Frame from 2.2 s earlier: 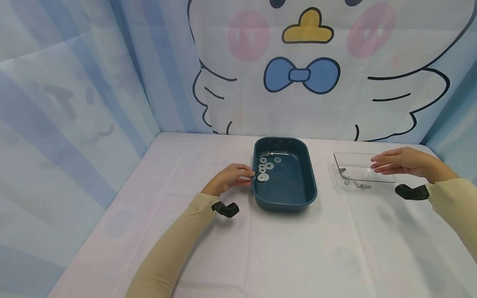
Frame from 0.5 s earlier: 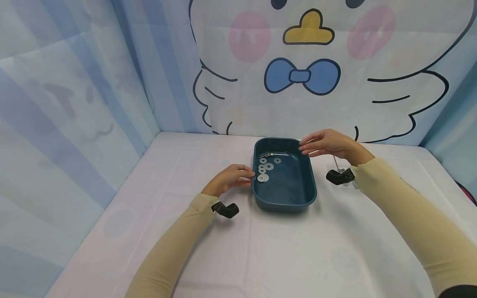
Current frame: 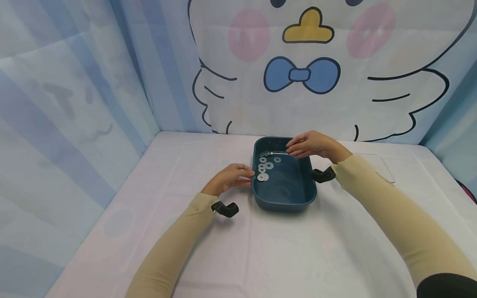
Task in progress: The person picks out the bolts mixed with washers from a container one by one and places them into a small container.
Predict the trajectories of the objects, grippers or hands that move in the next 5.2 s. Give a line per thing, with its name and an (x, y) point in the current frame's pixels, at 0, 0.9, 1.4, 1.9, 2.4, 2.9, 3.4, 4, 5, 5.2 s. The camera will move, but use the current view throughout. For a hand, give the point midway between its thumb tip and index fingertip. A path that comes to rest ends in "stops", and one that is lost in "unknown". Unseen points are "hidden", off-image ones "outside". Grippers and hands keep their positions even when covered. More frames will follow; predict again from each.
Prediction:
small silver bolt: (270, 153) (270, 153) (270, 153) (270, 153) (270, 153) (270, 153) (270, 153) (270, 153) (263, 159) (260, 159)
right hand: (289, 147) (280, 150) (278, 150) (277, 151) (273, 151) (272, 151) (273, 152) (273, 152) (266, 158) (263, 159)

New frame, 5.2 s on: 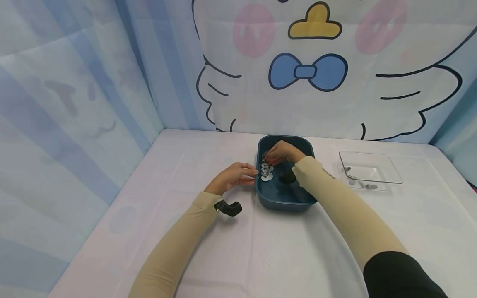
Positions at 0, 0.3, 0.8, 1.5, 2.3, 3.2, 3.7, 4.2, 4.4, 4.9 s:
small silver bolt: (265, 158) (263, 158) (262, 156) (262, 154) (266, 150) (273, 155) (286, 156) (300, 156) (307, 155) (329, 155)
right hand: (267, 158) (266, 159) (265, 157) (264, 155) (268, 151) (276, 156) (288, 158) (302, 158) (308, 158) (329, 158)

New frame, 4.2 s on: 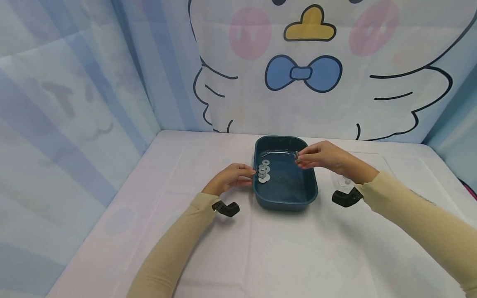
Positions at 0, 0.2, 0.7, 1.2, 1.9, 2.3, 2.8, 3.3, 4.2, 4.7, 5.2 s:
small silver bolt: (296, 156) (303, 155) (324, 154) (349, 152) (370, 153) (376, 158) (375, 165) (370, 168) (363, 176) (358, 181) (358, 181)
right hand: (299, 158) (304, 158) (325, 158) (348, 155) (369, 155) (374, 160) (373, 165) (373, 165) (366, 160) (347, 155) (314, 149)

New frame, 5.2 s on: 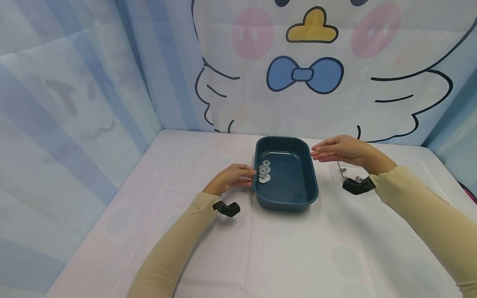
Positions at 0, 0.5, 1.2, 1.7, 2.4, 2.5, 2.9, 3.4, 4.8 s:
right hand: (315, 150) (287, 148) (273, 150) (271, 152) (268, 151) (267, 151) (266, 150) stops

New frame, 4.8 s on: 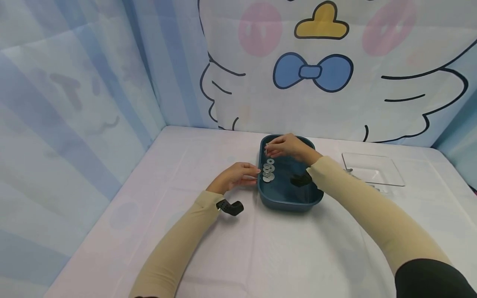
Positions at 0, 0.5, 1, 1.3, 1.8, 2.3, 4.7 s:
small silver bolt: (266, 149) (267, 153) (277, 158) (287, 158) (313, 154) (344, 151) (377, 181)
right hand: (267, 148) (268, 152) (278, 156) (289, 158) (315, 155) (343, 151) unknown

